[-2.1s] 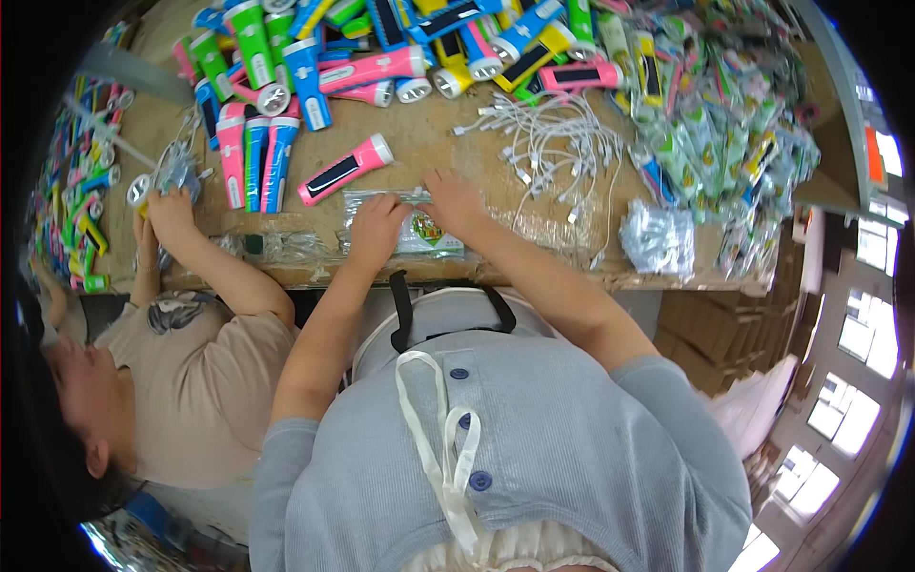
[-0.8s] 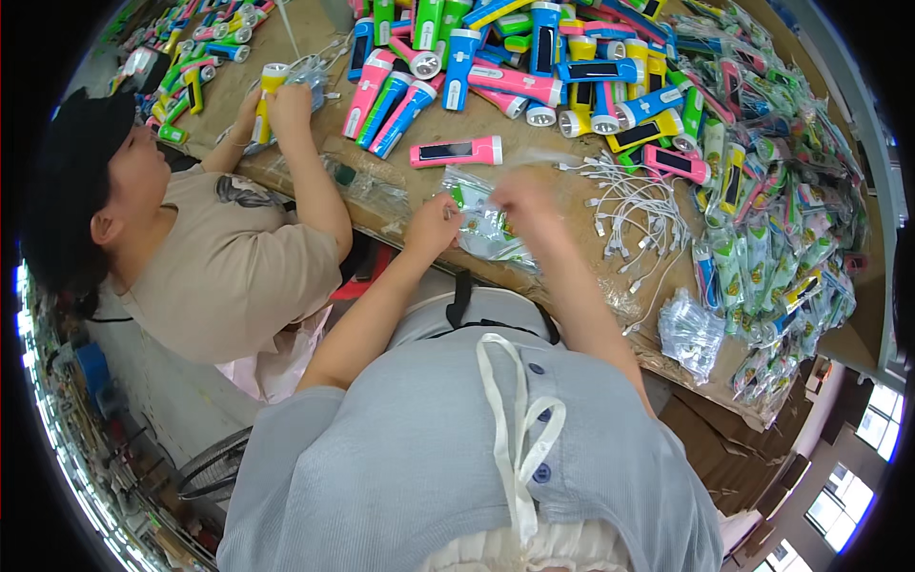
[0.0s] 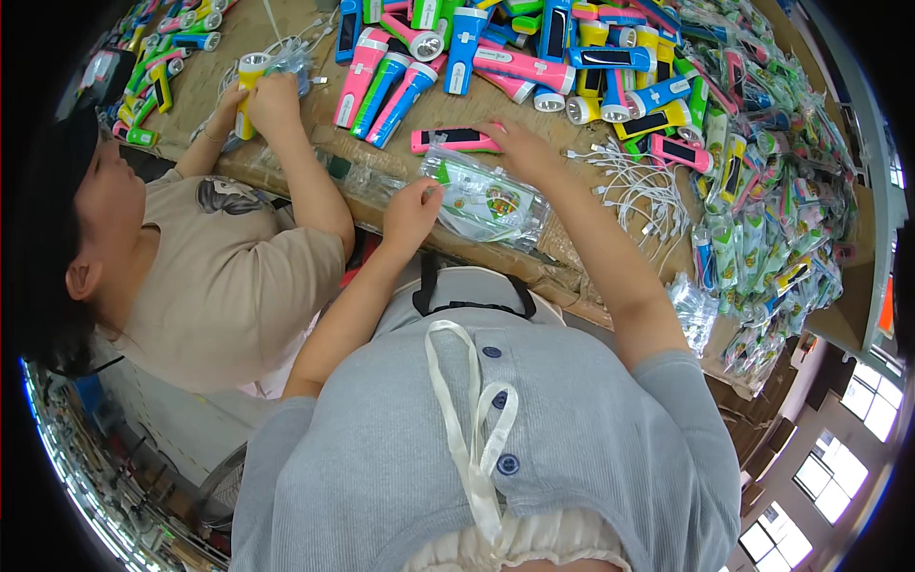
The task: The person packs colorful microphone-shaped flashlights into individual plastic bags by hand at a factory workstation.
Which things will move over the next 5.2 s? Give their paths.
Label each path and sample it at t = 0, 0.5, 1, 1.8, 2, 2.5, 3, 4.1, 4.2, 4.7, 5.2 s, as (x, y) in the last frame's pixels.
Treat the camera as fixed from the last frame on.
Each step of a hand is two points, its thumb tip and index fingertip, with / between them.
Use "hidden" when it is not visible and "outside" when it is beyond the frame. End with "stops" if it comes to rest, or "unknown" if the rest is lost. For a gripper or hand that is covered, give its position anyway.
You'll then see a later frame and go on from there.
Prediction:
pink and green flashlight: (456, 140) (476, 179) (476, 218) (546, 249) (560, 246) (770, 175) hidden hidden hidden hidden hidden
clear printed plastic bag: (483, 200) (495, 198) (478, 213) (539, 245) (549, 243) (761, 173) hidden hidden hidden hidden hidden
clear printed plastic bag: hidden hidden (481, 173) (481, 173) (481, 173) (481, 173) (490, 188) (492, 222) (492, 221) (488, 207) (484, 223)
left hand: (440, 192)/(437, 190) (440, 185)/(443, 189) (419, 183)/(422, 172) (508, 237)/(507, 228) (463, 216)/(463, 210) (493, 169)/(503, 156) (496, 174)/(499, 162) (497, 202)/(495, 197) (497, 204)/(496, 198) (471, 243)/(468, 243) (453, 263)/(442, 272)
right hand: (498, 156)/(483, 127) (479, 182)/(495, 149) (525, 226)/(524, 210) (568, 251)/(581, 244) (578, 262)/(589, 241) (763, 210)/(762, 198) (626, 189)/(627, 179) (505, 208)/(510, 199) (506, 207)/(511, 195) (516, 197)/(530, 179) (505, 196)/(523, 171)

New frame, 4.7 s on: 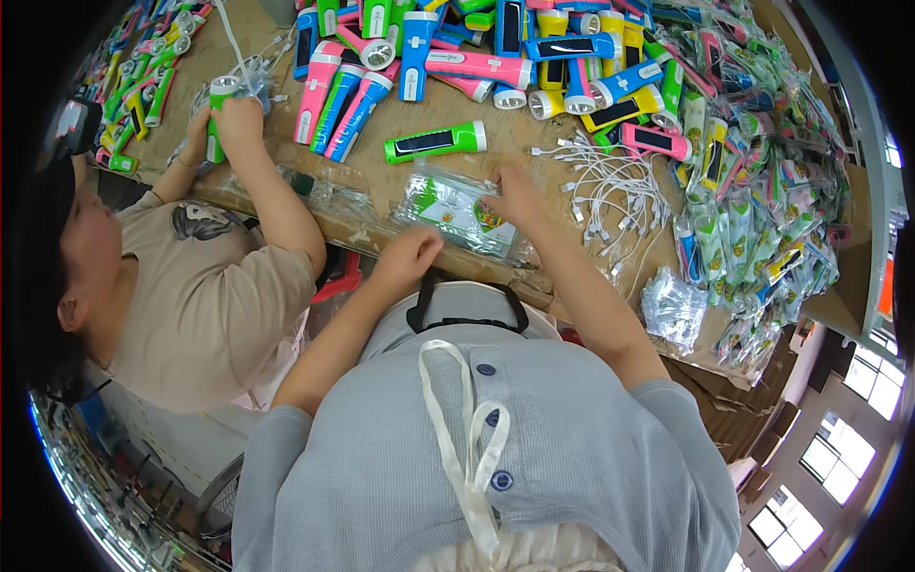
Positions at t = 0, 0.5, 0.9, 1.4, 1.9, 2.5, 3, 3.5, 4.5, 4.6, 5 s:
green and yellow flashlight: (435, 142) (435, 142) (426, 137) (428, 196) (450, 234) (453, 226) (445, 222) (446, 220) (760, 189) (831, 191) hidden
clear printed plastic bag: (460, 212) (458, 228) (443, 203) (454, 203) (445, 229) (451, 216) (446, 215) (445, 215) (742, 169) (818, 182) hidden
clear printed plastic bag: hidden hidden hidden hidden (497, 213) (497, 213) (497, 213) (497, 213) (497, 213) (497, 213) (509, 231)
left hand: (439, 251)/(436, 251) (422, 272)/(412, 282) (404, 232)/(386, 197) (395, 182)/(393, 179) (397, 205)/(391, 201) (430, 194)/(421, 199) (401, 185)/(396, 182) (512, 243)/(507, 236) (453, 189)/(466, 168) (456, 194)/(466, 178) (475, 200)/(473, 195)
right hand: (486, 200)/(499, 180) (474, 199)/(492, 172) (463, 149)/(453, 109) (421, 208)/(444, 171) (610, 216)/(615, 214) (479, 195)/(473, 215) (469, 258)/(476, 247) (512, 242)/(523, 235) (747, 211)/(739, 205) (817, 215)/(808, 204) (530, 209)/(534, 190)

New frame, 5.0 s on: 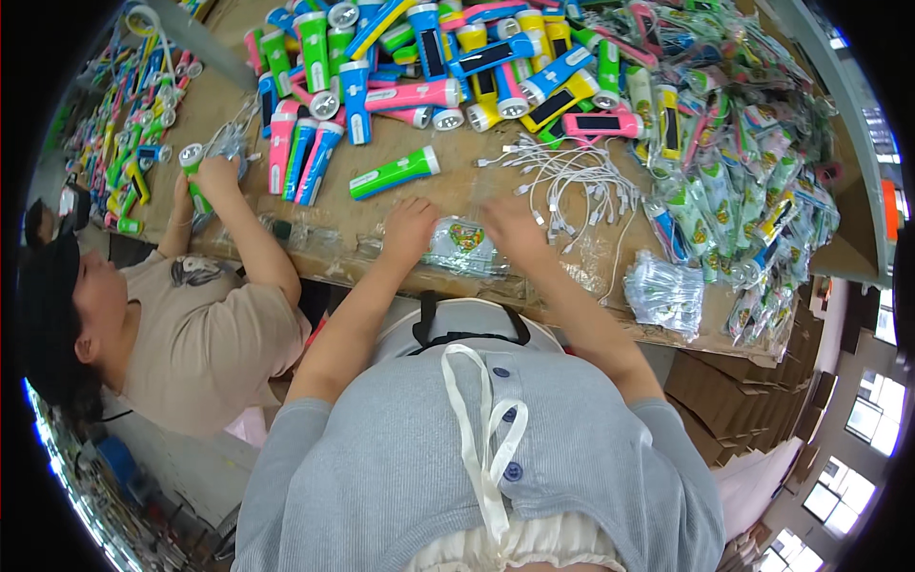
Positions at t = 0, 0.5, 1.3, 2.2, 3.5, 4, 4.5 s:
green and blue flashlight: (395, 173) (395, 173) (395, 173) (395, 173) (449, 165) (415, 248) (393, 243)
clear printed plastic bag: (457, 243) (449, 241) (446, 251) (446, 219) (431, 242) (421, 242) (399, 238)
white charging cable: hidden hidden hidden (499, 143) (416, 245) hidden hidden
left hand: (438, 223)/(435, 218) (429, 226)/(427, 222) (435, 242)/(440, 237) (415, 226)/(421, 187) (384, 236)/(377, 235) (383, 222)/(383, 224) (445, 247)/(445, 231)
right hand: (491, 222)/(492, 203) (483, 232)/(486, 222) (456, 237)/(461, 232) (550, 102)/(549, 119) (459, 147)/(486, 119) (435, 264)/(423, 241) (459, 253)/(466, 240)

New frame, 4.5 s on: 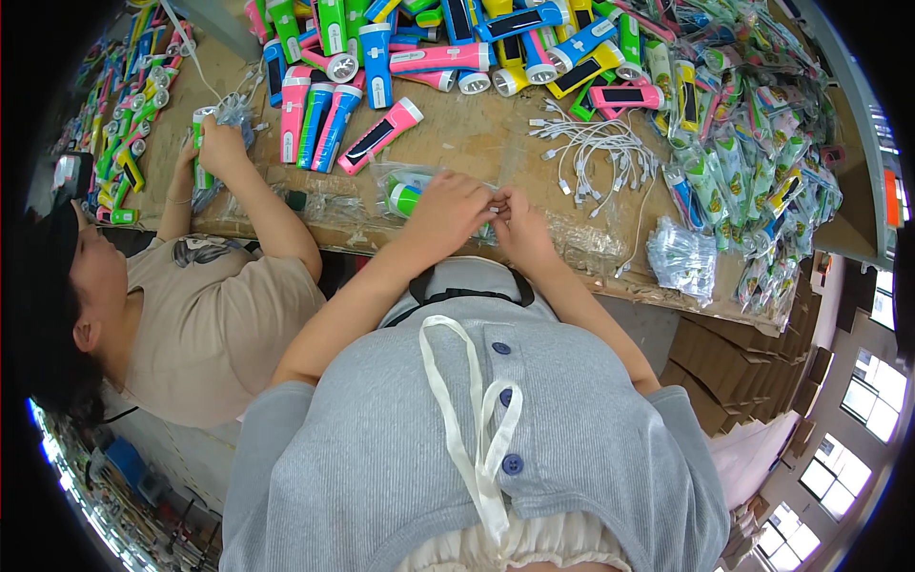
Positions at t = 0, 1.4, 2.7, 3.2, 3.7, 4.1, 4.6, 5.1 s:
green and blue flashlight: (426, 204) (471, 220) (458, 229) stops
clear printed plastic bag: (429, 200) (472, 215) (463, 233) stops
clear printed plastic bag: hidden hidden (459, 191) (463, 188) (456, 188) (460, 189) (476, 182) (466, 194)
white charging cable: hidden hidden hidden hidden (522, 161) (511, 146) (516, 165) (457, 203)
left hand: (479, 208)/(480, 192) (446, 200)/(444, 195) (435, 254)/(428, 249) (420, 190)/(413, 168) (417, 171)/(418, 172) (425, 173)/(419, 173) (437, 167)/(432, 166) (410, 184)/(409, 181)
right hand: (490, 215)/(498, 202) (504, 211)/(506, 202) (552, 145)/(551, 140) (594, 89)/(593, 105) (466, 213)/(476, 214) (482, 188)/(481, 185) (491, 230)/(493, 224) (590, 139)/(594, 118)

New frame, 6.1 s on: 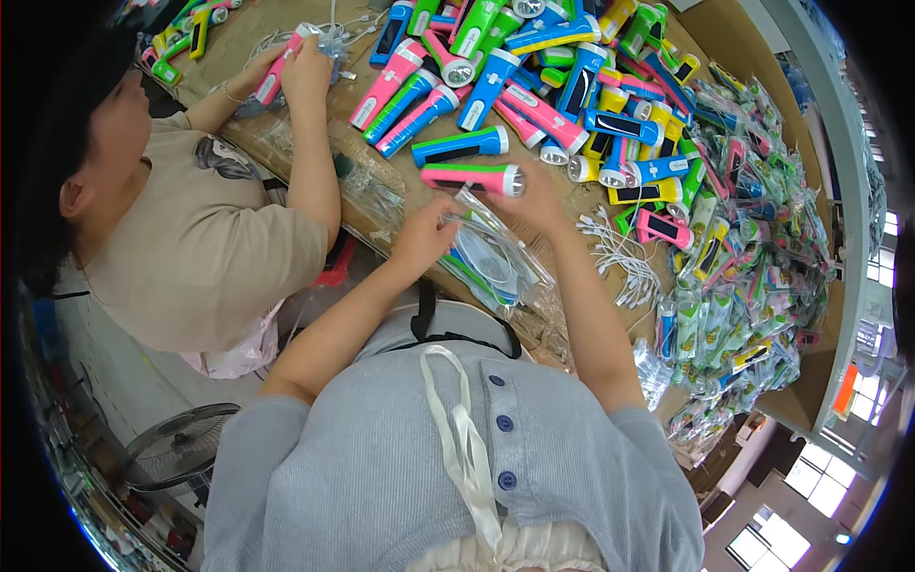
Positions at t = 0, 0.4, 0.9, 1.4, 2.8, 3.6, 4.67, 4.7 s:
pink and green flashlight: (473, 179) (555, 222) (491, 228) (489, 223) (516, 264) hidden (501, 243) (501, 243)
clear printed plastic bag: (500, 250) (492, 237) (501, 223) (493, 213) (512, 255) (498, 250) (506, 244) (506, 244)
pink and blue flashlight: (283, 66) (283, 66) (283, 66) (283, 66) (283, 66) (283, 66) (611, 201) (614, 202)
left hand: (458, 224)/(459, 221) (471, 213)/(465, 215) (478, 206)/(476, 200) (523, 266)/(535, 253) (497, 254)/(498, 249) (490, 269)/(493, 264) (532, 196)/(535, 163) (522, 190)/(523, 164)
right hand: (493, 195)/(505, 162) (558, 194)/(549, 185) (491, 258)/(506, 249) (531, 268)/(541, 257) (541, 287)/(545, 281) (514, 256)/(516, 254) (553, 200)/(558, 188) (551, 200)/(557, 190)

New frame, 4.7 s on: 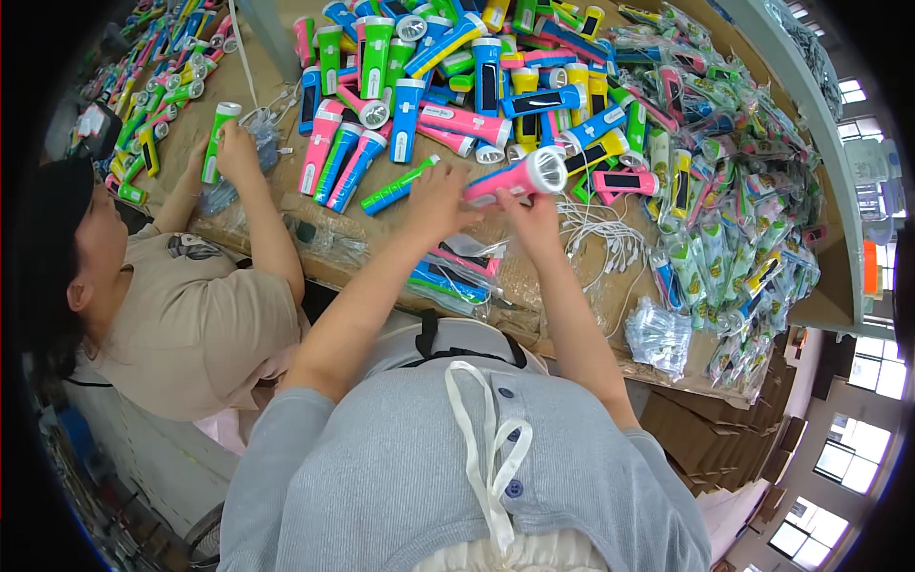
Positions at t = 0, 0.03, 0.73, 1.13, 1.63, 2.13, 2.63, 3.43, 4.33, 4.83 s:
pink and blue flashlight: (515, 177) (518, 177) (473, 228) (472, 232) (473, 230) (470, 227) (468, 222) (464, 222) (470, 229) (473, 230)
white charging cable: hidden hidden hidden (553, 196) (544, 179) (470, 198) (459, 223) (465, 240) (477, 249) (477, 246)
left hand: (477, 201)/(467, 169) (467, 199)/(459, 175) (429, 212)/(426, 195) (430, 218)/(426, 202) (427, 210)/(426, 208) (432, 200)/(430, 209) (431, 206)/(422, 193) (437, 219)/(426, 185) (447, 227)/(449, 225) (447, 229)/(446, 228)
right hand: (494, 197)/(498, 184) (493, 198)/(498, 187) (586, 183)/(592, 182) (547, 194)/(562, 191) (534, 187)/(546, 190) (509, 170)/(499, 203) (488, 233)/(497, 235) (482, 250)/(485, 247) (487, 205)/(498, 205) (488, 199)/(493, 199)

